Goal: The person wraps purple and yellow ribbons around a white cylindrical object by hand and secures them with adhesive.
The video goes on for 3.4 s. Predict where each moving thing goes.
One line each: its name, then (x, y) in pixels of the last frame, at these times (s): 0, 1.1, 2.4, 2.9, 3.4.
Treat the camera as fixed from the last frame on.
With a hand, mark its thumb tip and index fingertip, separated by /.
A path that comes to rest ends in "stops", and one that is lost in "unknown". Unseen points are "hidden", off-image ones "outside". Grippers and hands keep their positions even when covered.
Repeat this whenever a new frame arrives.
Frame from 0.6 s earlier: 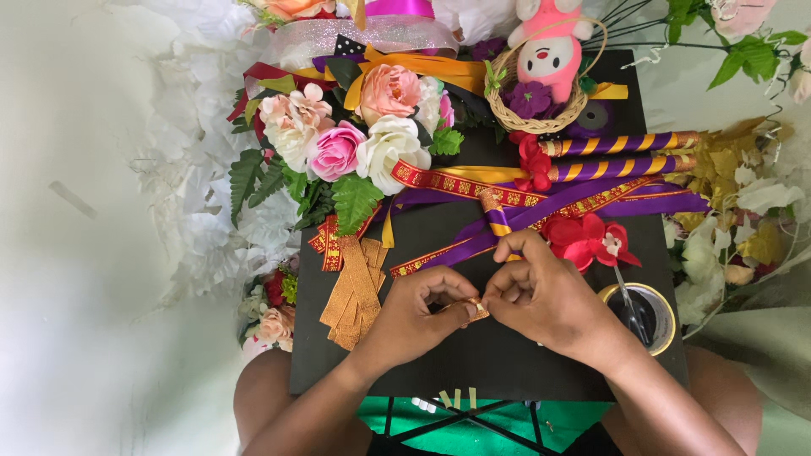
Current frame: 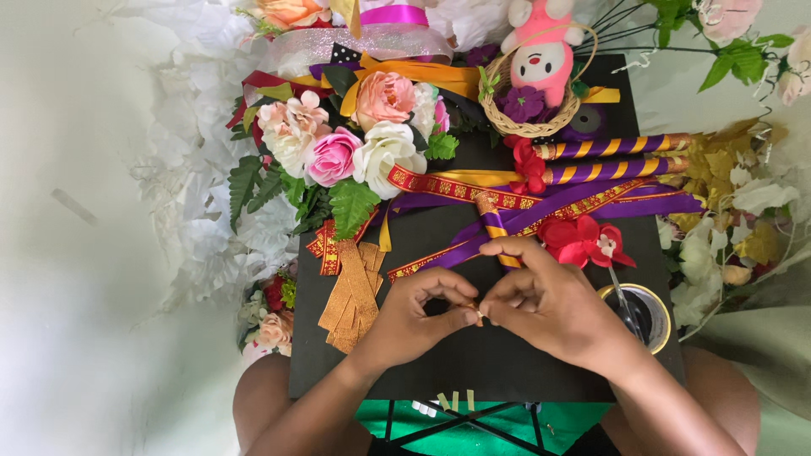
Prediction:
purple and yellow striped tube: (504, 244) (504, 244) (517, 267) (545, 269) (457, 320)
copper glitter ribbon strip: (478, 313) (472, 314) (783, 190) (718, 212) (538, 285)
left hand: (477, 316)/(478, 295) (474, 320)/(466, 270) (517, 290)/(534, 299) (563, 279)/(534, 238) (481, 286)/(475, 241)
right hand: (492, 309)/(483, 255) (477, 319)/(472, 315) outside (798, 192)/(775, 180) (549, 250)/(540, 249)

